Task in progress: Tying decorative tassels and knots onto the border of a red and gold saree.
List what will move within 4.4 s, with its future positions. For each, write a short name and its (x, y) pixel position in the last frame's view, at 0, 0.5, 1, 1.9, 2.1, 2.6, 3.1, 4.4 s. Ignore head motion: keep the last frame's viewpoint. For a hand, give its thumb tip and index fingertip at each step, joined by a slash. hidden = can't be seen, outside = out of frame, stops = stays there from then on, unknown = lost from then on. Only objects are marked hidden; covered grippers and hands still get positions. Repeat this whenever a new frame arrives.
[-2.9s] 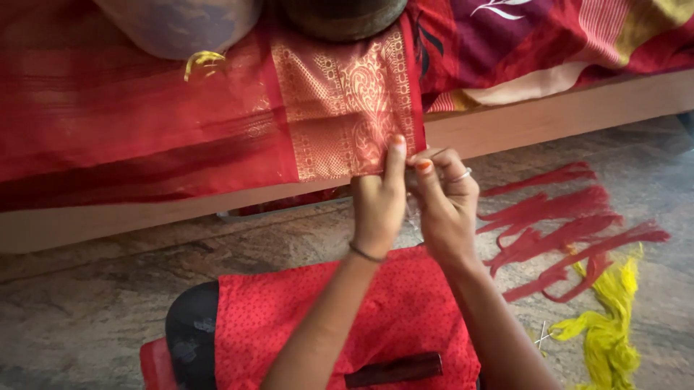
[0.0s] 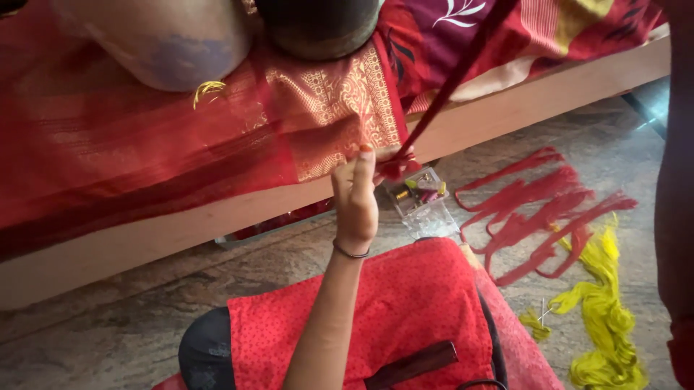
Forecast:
red and gold saree: (239, 135) (250, 127) (250, 127) (250, 127) (250, 127) (250, 127) (250, 127) (203, 124)
red thread bundle: (450, 81) (463, 203) (460, 211) (435, 277) (430, 280) (419, 285) (414, 289) (405, 227)
dark brown comb: (412, 365) (412, 365) (404, 361) (483, 263) (499, 244) (475, 252) hidden (396, 362)
left hand: (364, 148)/(403, 148) (433, 172)/(432, 146) (477, 180)/(489, 169) (411, 290)/(419, 280) (401, 295)/(406, 280) (389, 301)/(392, 286) (387, 301)/(388, 289) (359, 160)/(359, 161)

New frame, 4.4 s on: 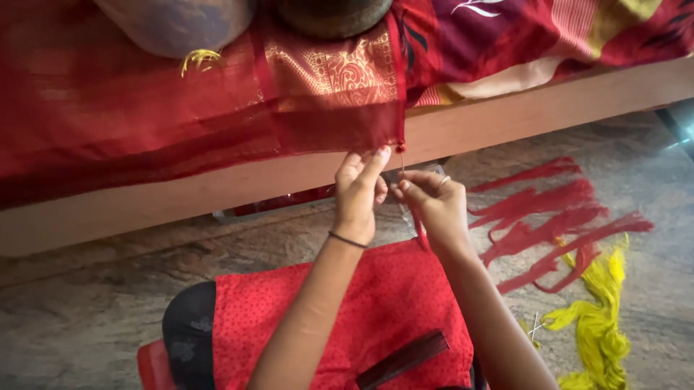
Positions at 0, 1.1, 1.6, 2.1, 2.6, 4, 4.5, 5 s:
red and gold saree: (228, 100) (225, 107) (228, 109) (215, 102) (214, 106) (229, 108) (235, 112) (230, 104)
red thread bundle: (419, 225) (390, 205) (391, 193) (381, 184) (402, 189) (428, 62) (432, 67) (456, 202)
left hand: (380, 152)/(379, 153) (377, 160)/(384, 165) (379, 162)/(383, 173) (390, 170)/(375, 161) (404, 150)/(412, 124) (391, 154)/(416, 148) (402, 158)/(418, 150) (403, 167)/(387, 165)
right hand: (405, 184)/(401, 175) (392, 175)/(390, 168) (393, 168)/(391, 169) (407, 155)/(402, 150) (411, 115)/(406, 114) unknown

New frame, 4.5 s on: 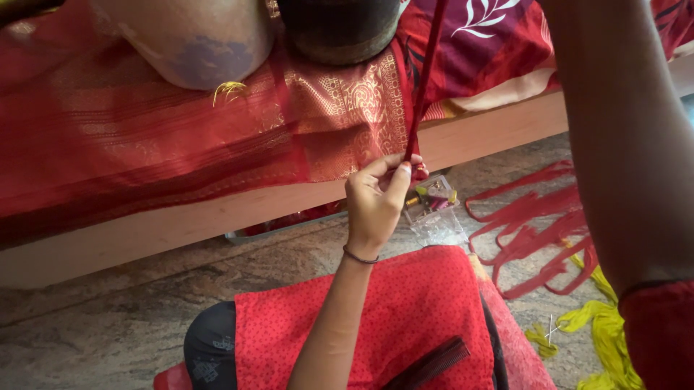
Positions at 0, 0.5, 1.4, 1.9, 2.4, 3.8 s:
red and gold saree: (249, 132) (244, 125) (235, 128) (227, 130) (232, 130) (243, 120)
red thread bundle: (425, 81) (457, 204) (392, 190) hidden hidden (414, 217)
left hand: (403, 166)/(417, 157) (404, 174)/(389, 172) (387, 185)/(372, 196) (388, 173)/(398, 176) (388, 192)/(380, 188) (399, 171)/(412, 169)

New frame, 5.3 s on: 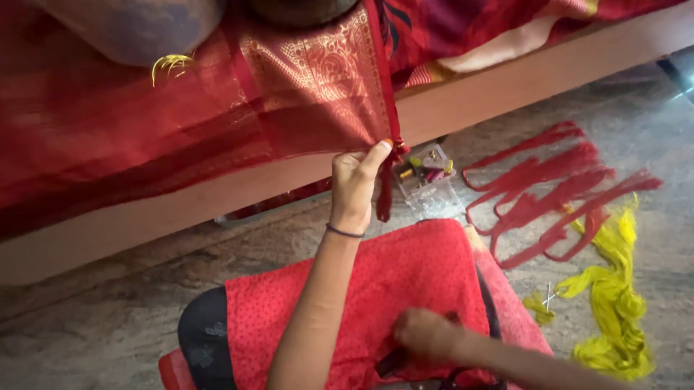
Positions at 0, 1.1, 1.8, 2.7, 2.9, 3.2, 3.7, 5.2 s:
red and gold saree: (208, 113) (215, 115) (230, 109) (212, 109) (216, 108) (220, 112) (212, 105) (218, 118)
red thread bundle: (385, 193) (391, 179) (406, 178) (391, 163) (393, 173) (399, 164) hidden hidden
dark brown comb: (412, 347) (470, 163) (481, 182) (417, 327) stops
left hand: (385, 146)/(399, 151) (379, 143)/(392, 148) (394, 148)/(401, 157) (392, 165)/(401, 162) (395, 165)/(402, 162) (386, 162)/(392, 148) (395, 150)/(407, 159) (391, 166)/(388, 167)
right hand: (403, 347)/(404, 336) (442, 177)/(417, 166) (440, 157)/(423, 150) (421, 234)/(415, 220) (397, 154)/(392, 151) (400, 166)/(390, 167) (404, 172)/(390, 175) (322, 135)/(325, 145)

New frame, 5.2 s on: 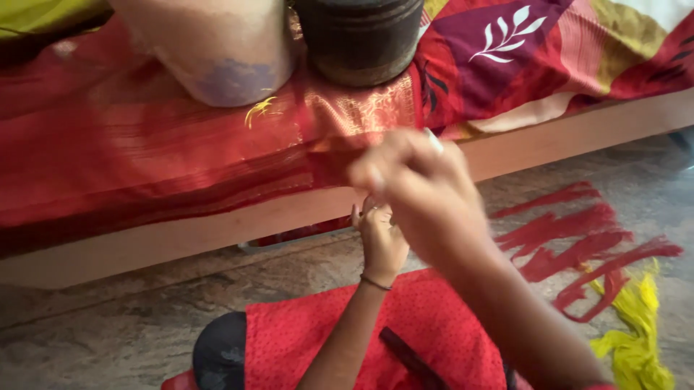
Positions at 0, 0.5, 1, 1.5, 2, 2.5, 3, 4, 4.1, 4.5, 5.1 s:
red and gold saree: (260, 149) (273, 141) (285, 143) (272, 147) (265, 148) (267, 140) (267, 144) (268, 148) (273, 147) stops
red thread bundle: hidden (416, 225) (419, 223) (413, 228) (406, 224) (409, 217) (406, 230) (405, 212) (405, 210) (404, 202) (410, 235)
thin gold thread: hidden hidden hidden outside (550, 275) (465, 226) (414, 197) (408, 192) (408, 192) (405, 190) (414, 202)

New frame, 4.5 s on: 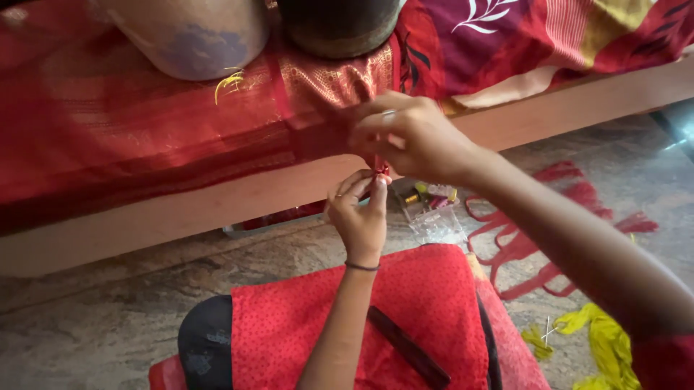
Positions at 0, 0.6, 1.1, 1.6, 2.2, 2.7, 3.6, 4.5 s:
red thread bundle: (381, 179) (387, 212) (387, 207) (387, 202) (377, 197) (387, 198) (394, 204) (401, 207)
thin gold thread: (380, 165) (390, 178) (387, 177) (384, 176) (379, 175) (381, 171) (392, 179) (375, 179)
left hand: (381, 179)/(384, 178) (385, 181)/(394, 181) (386, 182)/(380, 179) (384, 180)/(387, 179) (383, 183)/(382, 181) (381, 180)/(382, 177) (389, 181)/(395, 182) (395, 176)/(394, 185)
right hand: (374, 157)/(363, 155) (410, 182)/(401, 175) (351, 166)/(357, 158) (396, 183)/(389, 173) (406, 187)/(389, 177) (396, 162)/(395, 140) (403, 185)/(395, 170) (416, 165)/(414, 130)

